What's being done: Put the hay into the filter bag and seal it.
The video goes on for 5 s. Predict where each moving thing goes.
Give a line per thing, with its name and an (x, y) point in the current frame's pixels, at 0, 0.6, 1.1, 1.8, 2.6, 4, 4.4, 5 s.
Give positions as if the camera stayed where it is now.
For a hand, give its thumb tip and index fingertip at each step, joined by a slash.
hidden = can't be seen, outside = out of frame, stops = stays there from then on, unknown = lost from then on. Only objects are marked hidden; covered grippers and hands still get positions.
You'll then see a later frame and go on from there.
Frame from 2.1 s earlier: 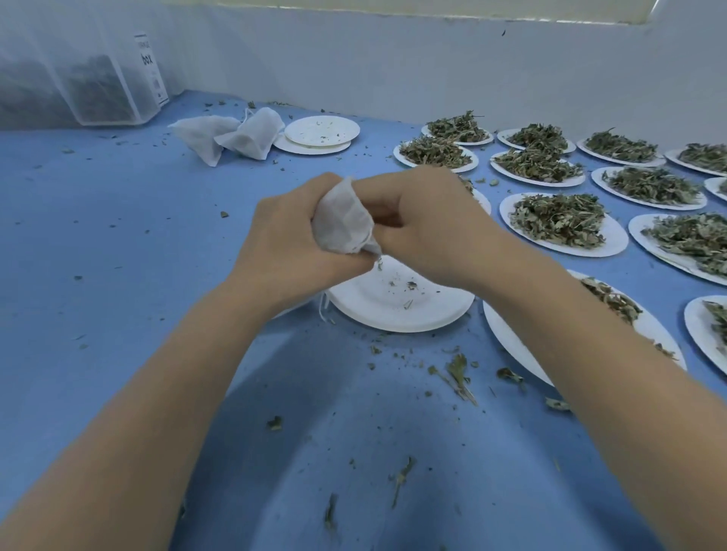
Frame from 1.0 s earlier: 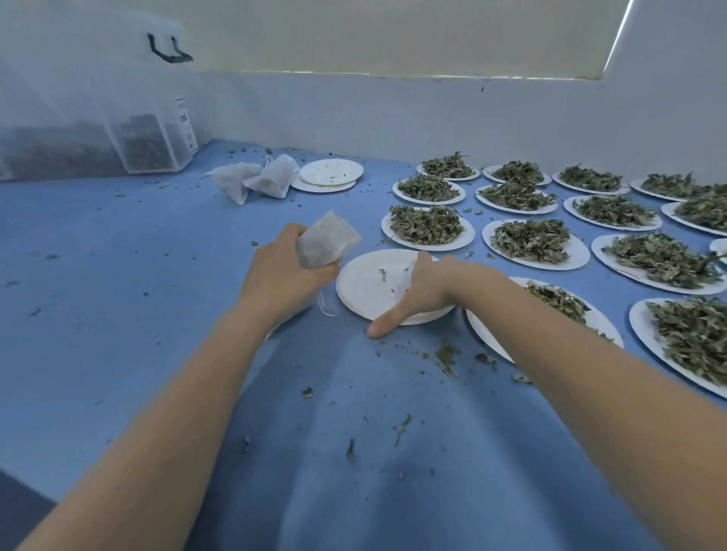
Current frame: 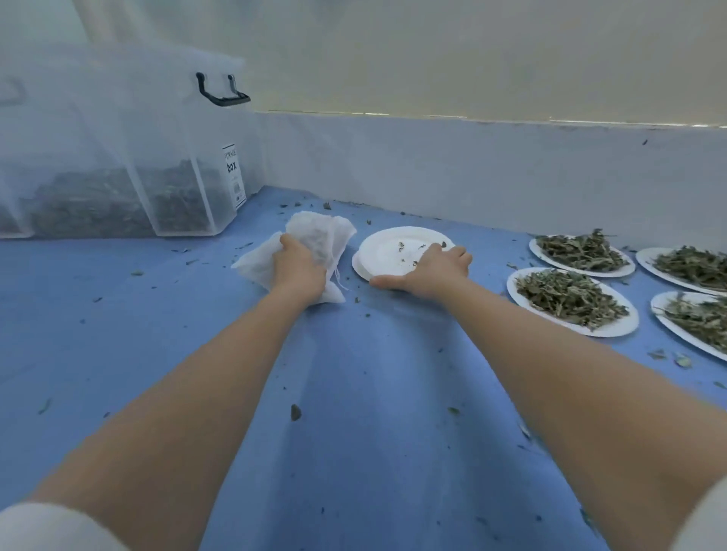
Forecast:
left hand: (315, 266)/(287, 243) (367, 283)/(359, 249) outside unknown
right hand: (368, 281)/(431, 261) (380, 294)/(422, 261) outside/(719, 505) unknown

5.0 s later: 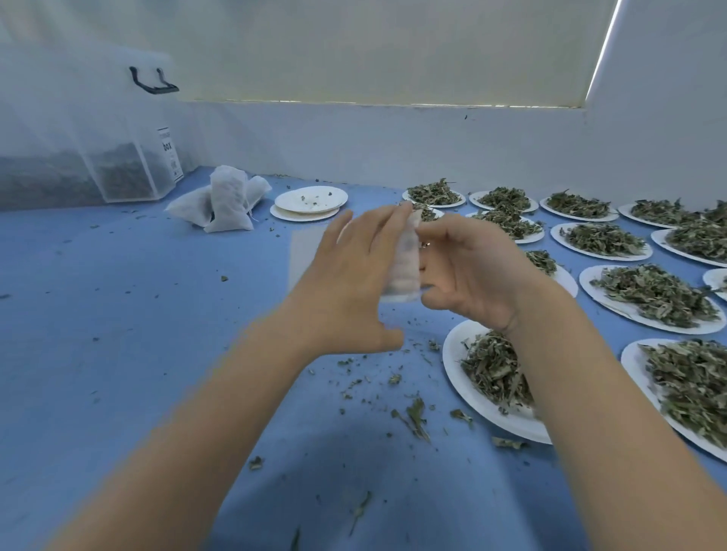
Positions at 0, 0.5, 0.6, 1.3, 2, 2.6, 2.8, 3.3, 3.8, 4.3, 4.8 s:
white drawstring filter bag: (352, 261) (361, 290) (374, 299) (402, 330) (426, 324) (431, 329) (432, 332) (437, 324) (419, 329) (414, 332) (411, 340)
portion of dried green hay: (504, 369) (504, 369) (504, 369) (512, 369) (521, 363) (517, 371) (515, 373) (525, 362) (513, 375) (510, 381) (508, 390)
left hand: (403, 325)/(405, 213) (399, 281)/(401, 239) (412, 297)/(418, 251) (434, 348)/(453, 307) (475, 338)/(478, 293) (500, 333)/(487, 305) (501, 335)/(491, 305) (507, 321)/(495, 291) (479, 330)/(479, 302) (477, 337)/(470, 312) (473, 344)/(475, 316)
right hand: (406, 234)/(380, 236) (443, 217)/(428, 241) (498, 246)/(483, 257) (511, 341)/(510, 331) (496, 330)/(516, 304) (501, 323)/(487, 315) (507, 315)/(514, 303) (508, 309)/(513, 265) (487, 323)/(474, 310) (485, 329)/(465, 317) (481, 334)/(460, 341)

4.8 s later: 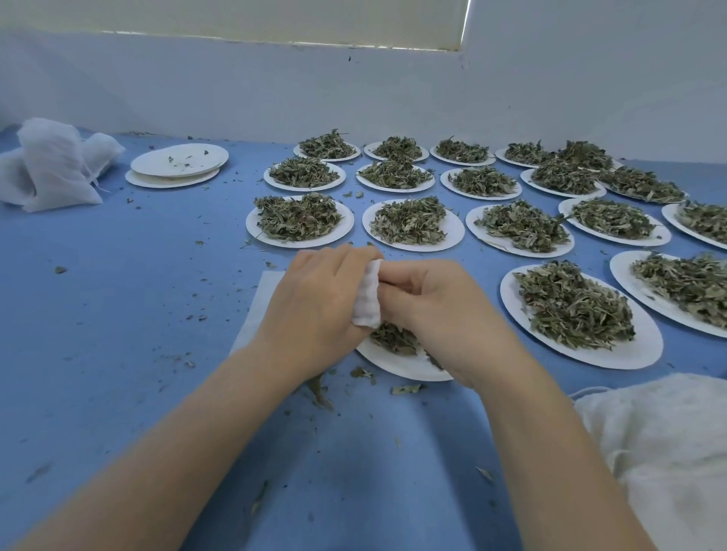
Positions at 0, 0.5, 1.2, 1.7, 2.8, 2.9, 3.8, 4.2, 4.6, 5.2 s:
white drawstring filter bag: (309, 304) (321, 305) (309, 290) (313, 293) (325, 287) (326, 287) (323, 289) (318, 290) (317, 290) (328, 295)
portion of dried green hay: (399, 335) (399, 335) (397, 310) (410, 311) (412, 320) (411, 322) (408, 323) (403, 312) (405, 308) (405, 326)
left hand: (365, 298)/(368, 269) (391, 319)/(384, 253) (330, 294)/(321, 244) (332, 302)/(325, 255) (365, 300)/(356, 252) (363, 301)/(359, 251) (367, 296)/(343, 249) (339, 306)/(332, 254) (340, 302)/(331, 253) (363, 311)/(350, 253)
right hand: (372, 287)/(352, 298) (378, 301)/(380, 318) (371, 317)/(376, 292) (401, 265)/(399, 255) (384, 289)/(380, 256) (387, 290)/(375, 263) (382, 270)/(366, 249) (400, 308)/(405, 289) (430, 274)/(418, 277) (380, 278)/(354, 258)

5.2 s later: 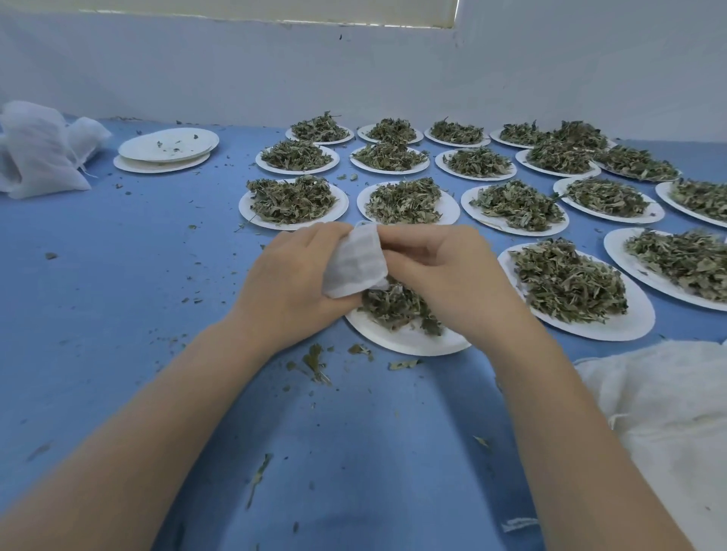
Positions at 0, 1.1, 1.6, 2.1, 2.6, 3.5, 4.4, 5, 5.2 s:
white drawstring filter bag: (324, 275) (309, 272) (324, 278) (325, 274) (322, 274) (315, 280) (325, 280) stops
portion of dried green hay: (401, 301) (405, 289) (408, 296) (399, 298) (414, 293) (403, 278) (398, 289) stops
left hand: (359, 290)/(345, 232) (337, 292)/(322, 236) (360, 293)/(348, 240) (364, 286)/(350, 234) (364, 277)/(347, 236) (349, 290)/(338, 244) (373, 279)/(349, 245) (376, 276)/(354, 243) (367, 278)/(348, 240)
right hand: (376, 255)/(349, 234) (402, 244)/(398, 247) (379, 269)/(357, 245) (378, 260)/(359, 248) (401, 236)/(387, 227) (408, 263)/(399, 264) (375, 262)/(368, 223) (375, 267)/(350, 222) (389, 251)/(389, 205)

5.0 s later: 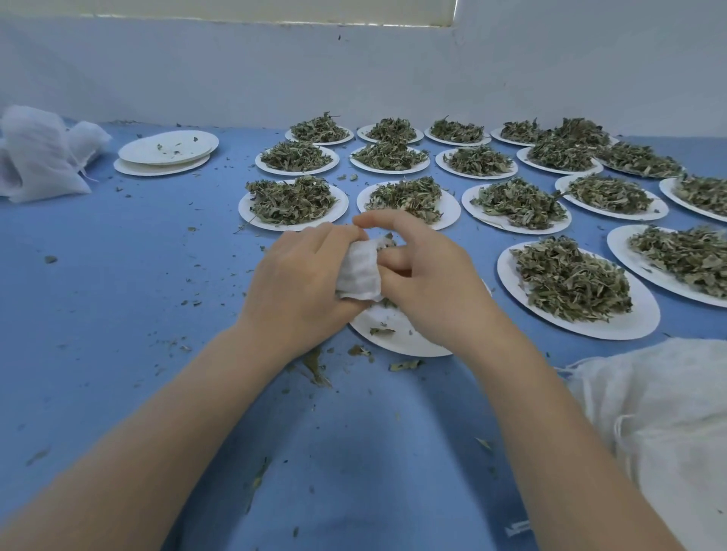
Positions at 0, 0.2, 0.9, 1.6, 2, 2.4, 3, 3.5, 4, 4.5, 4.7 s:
white drawstring filter bag: (323, 282) (323, 278) (318, 275) (320, 272) (323, 289) (320, 283) (303, 263) (304, 266) (300, 273) (321, 282) (322, 279)
portion of dried green hay: (392, 282) (396, 285) (396, 283) (389, 289) (391, 313) (391, 313) (390, 286) (395, 282) (397, 283) (398, 272) (396, 274)
left hand: (376, 276)/(353, 244) (367, 279)/(348, 240) (358, 283)/(346, 231) (373, 270)/(354, 222) (382, 293)/(370, 251) (361, 284)/(355, 244) (316, 265)/(314, 220) (320, 265)/(314, 222) (315, 279)/(310, 239) (339, 289)/(338, 245) (341, 292)/(337, 237)
right hand: (375, 267)/(349, 222) (389, 251)/(388, 204) (383, 250)/(382, 229) (379, 259)/(364, 248) (375, 286)/(379, 296) (378, 281)/(367, 293) (373, 288)/(370, 286) (367, 297)/(378, 267) (396, 277)/(382, 284) (388, 249)/(381, 254) (378, 253)/(369, 242)

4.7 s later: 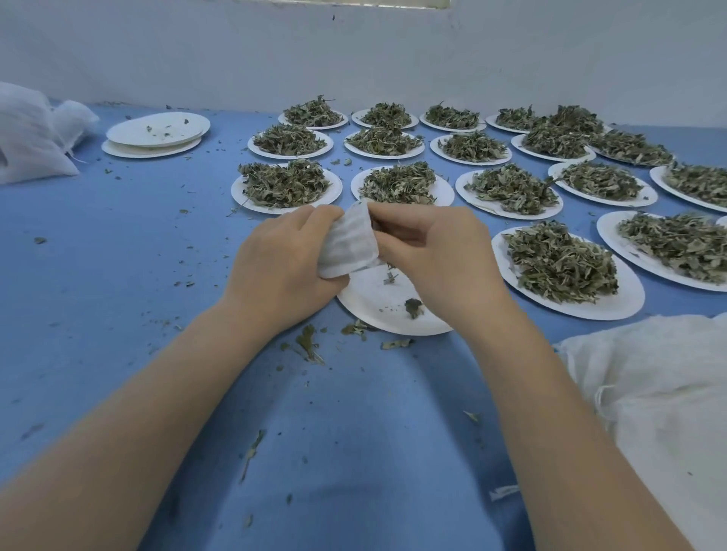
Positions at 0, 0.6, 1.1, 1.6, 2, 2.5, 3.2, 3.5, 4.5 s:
portion of dried green hay: (389, 252) (392, 255) (395, 257) (399, 257) (395, 248) (386, 230) (394, 305) (394, 305) (392, 290)
left hand: (335, 273)/(330, 219) (359, 254)/(339, 219) (324, 262)/(320, 218) (326, 265)/(319, 221) (319, 264)/(313, 226) (340, 268)/(333, 223) (356, 253)/(351, 224) (348, 253)/(336, 227) (327, 260)/(315, 217)
right hand: (371, 233)/(362, 223) (365, 246)/(338, 233) (431, 254)/(392, 239) (396, 261)/(415, 275) (400, 239)/(408, 242) (376, 245)/(370, 207) (356, 258)/(353, 280) (402, 230)/(378, 224) (369, 261)/(374, 255)

